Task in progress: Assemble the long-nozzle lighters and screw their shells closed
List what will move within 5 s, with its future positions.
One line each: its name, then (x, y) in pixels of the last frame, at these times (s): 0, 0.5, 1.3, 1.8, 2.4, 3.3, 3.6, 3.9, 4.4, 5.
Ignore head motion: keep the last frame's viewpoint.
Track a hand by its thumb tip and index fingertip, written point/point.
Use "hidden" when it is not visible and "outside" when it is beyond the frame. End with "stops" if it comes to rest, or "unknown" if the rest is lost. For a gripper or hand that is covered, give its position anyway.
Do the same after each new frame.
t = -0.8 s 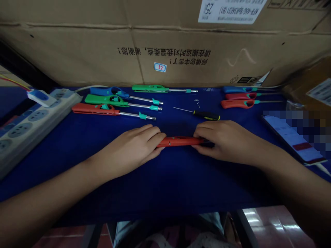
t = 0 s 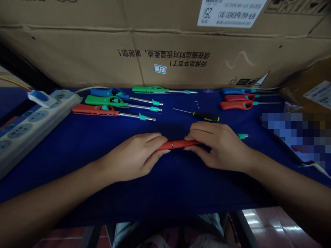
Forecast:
red long-nozzle lighter: (185, 144) (186, 146) (194, 143) (196, 142) (188, 137) (186, 136) (182, 137) (179, 142) (181, 145) (192, 138)
left hand: (166, 151)/(168, 149) (166, 152)/(167, 153) (171, 146)/(174, 137) (167, 149)/(176, 138) (171, 136)/(171, 125) (162, 142)/(166, 133) (164, 144)/(171, 137) (166, 148)/(168, 144) (173, 151)/(172, 151) (171, 150)/(177, 131)
right hand: (187, 146)/(187, 145) (183, 147)/(187, 149) (185, 143)/(186, 143) (189, 142)/(189, 143) (186, 143)/(177, 129) (196, 138)/(193, 137) (193, 139)/(196, 142) (185, 146)/(188, 147) (181, 145)/(186, 149) (189, 131)/(191, 141)

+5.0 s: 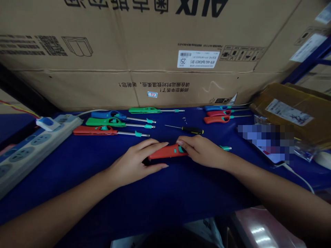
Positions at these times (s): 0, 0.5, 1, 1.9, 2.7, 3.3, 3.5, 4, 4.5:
red long-nozzle lighter: (181, 149) (177, 147) (173, 147) (180, 153) (180, 154) (178, 154) stops
black and yellow screwdriver: (188, 129) (189, 128) (203, 114) (209, 116) (198, 123) (191, 128) (191, 127) (189, 129) (189, 131)
small silver screw: hidden hidden hidden (179, 130) (168, 146) (162, 154) (159, 150) stops
left hand: (164, 161)/(168, 144) (161, 156)/(163, 152) (156, 145)/(158, 152) (160, 148)/(154, 160) (165, 166)/(169, 150) (159, 152)/(163, 145) (162, 156)/(164, 146) (160, 152)/(161, 152) (160, 152)/(161, 153)
right hand: (178, 144)/(181, 153) (190, 131)/(188, 127) (197, 113)/(197, 114) (209, 104)/(207, 112) (198, 106)/(198, 119) (191, 111)/(193, 125) (192, 111)/(192, 124) (192, 115)/(190, 126) (190, 119)/(188, 128)

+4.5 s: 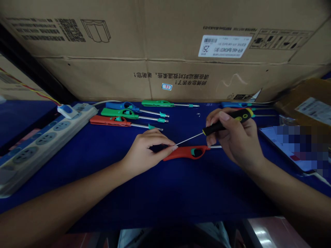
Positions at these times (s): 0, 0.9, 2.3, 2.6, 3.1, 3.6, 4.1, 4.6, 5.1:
red long-nozzle lighter: (194, 152) (202, 154) (202, 158) (202, 158) (202, 158) (202, 158) (202, 158) stops
black and yellow screwdriver: (215, 127) (223, 134) (217, 146) (215, 145) (209, 143) (210, 144) (209, 144) (212, 144) (217, 142)
small silver screw: (176, 146) (177, 156) (179, 158) (178, 158) (179, 159) (178, 159) (179, 158) (181, 158) (182, 158)
left hand: (177, 147)/(178, 148) (181, 162)/(184, 151) (186, 166)/(187, 154) (186, 166)/(187, 154) (187, 166)/(188, 155) (187, 167)/(187, 154) (186, 166)/(188, 151) (182, 159)/(182, 158) (184, 162)/(183, 159)
right hand: (218, 113)/(214, 124) (223, 119)/(223, 123) (201, 145)/(209, 146) (202, 144)/(208, 143) (198, 146)/(205, 142) (199, 144)/(205, 141) (196, 148)/(205, 144) (200, 146)/(206, 143) (207, 136)/(212, 141)

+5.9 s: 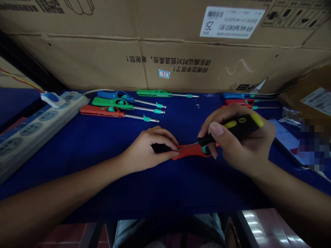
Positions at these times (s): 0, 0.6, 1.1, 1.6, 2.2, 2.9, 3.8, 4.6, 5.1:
black and yellow screwdriver: (217, 134) (217, 134) (217, 134) (214, 135) (204, 130) (189, 136) (191, 129) (189, 129) (185, 134)
left hand: (177, 153)/(179, 153) (182, 163)/(184, 143) (179, 159)/(184, 148) stops
right hand: (208, 125)/(213, 133) (207, 127)/(211, 134) (203, 128)/(212, 133) (199, 132)/(208, 134) (191, 133)/(200, 102) (188, 133)/(167, 113) (176, 136)/(179, 114) (179, 133)/(171, 113) (194, 135)/(161, 116)

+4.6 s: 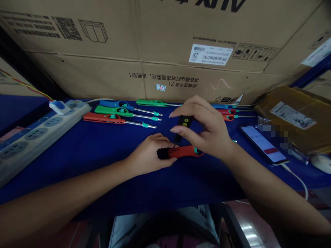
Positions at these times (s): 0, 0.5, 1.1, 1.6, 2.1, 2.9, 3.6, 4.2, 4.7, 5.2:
right hand: (174, 132)/(169, 118) (184, 132)/(163, 119) (178, 142)/(170, 121) (184, 137)/(164, 119) (186, 135)/(174, 125) (178, 138)/(175, 114) (180, 135)/(169, 117) (182, 136)/(162, 113) (184, 135)/(165, 117) (184, 131)/(173, 118)

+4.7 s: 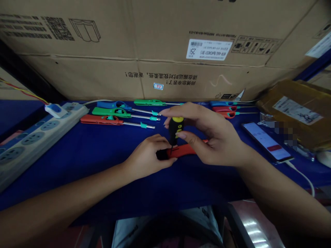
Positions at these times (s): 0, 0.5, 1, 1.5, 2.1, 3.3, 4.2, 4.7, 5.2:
red long-nozzle lighter: (192, 149) (192, 148) (193, 149) (180, 148) (170, 135) (179, 143) (189, 125) (229, 101) hidden
black and yellow screwdriver: (174, 132) (176, 131) (177, 130) (207, 96) (188, 124) stops
left hand: (175, 157)/(176, 151) (175, 157)/(177, 150) (175, 156)/(177, 150) (159, 159)/(164, 146) (160, 141)/(159, 133) (165, 151)/(165, 146) (163, 138)/(169, 127) (133, 117)/(135, 118) (117, 116)/(123, 114)
right hand: (181, 136)/(159, 117) (181, 132)/(168, 119) (184, 134)/(173, 115) (216, 95)/(226, 77) (204, 124)/(197, 118) (188, 141)/(178, 138) (188, 131)/(178, 124) (221, 103)/(218, 98) unknown

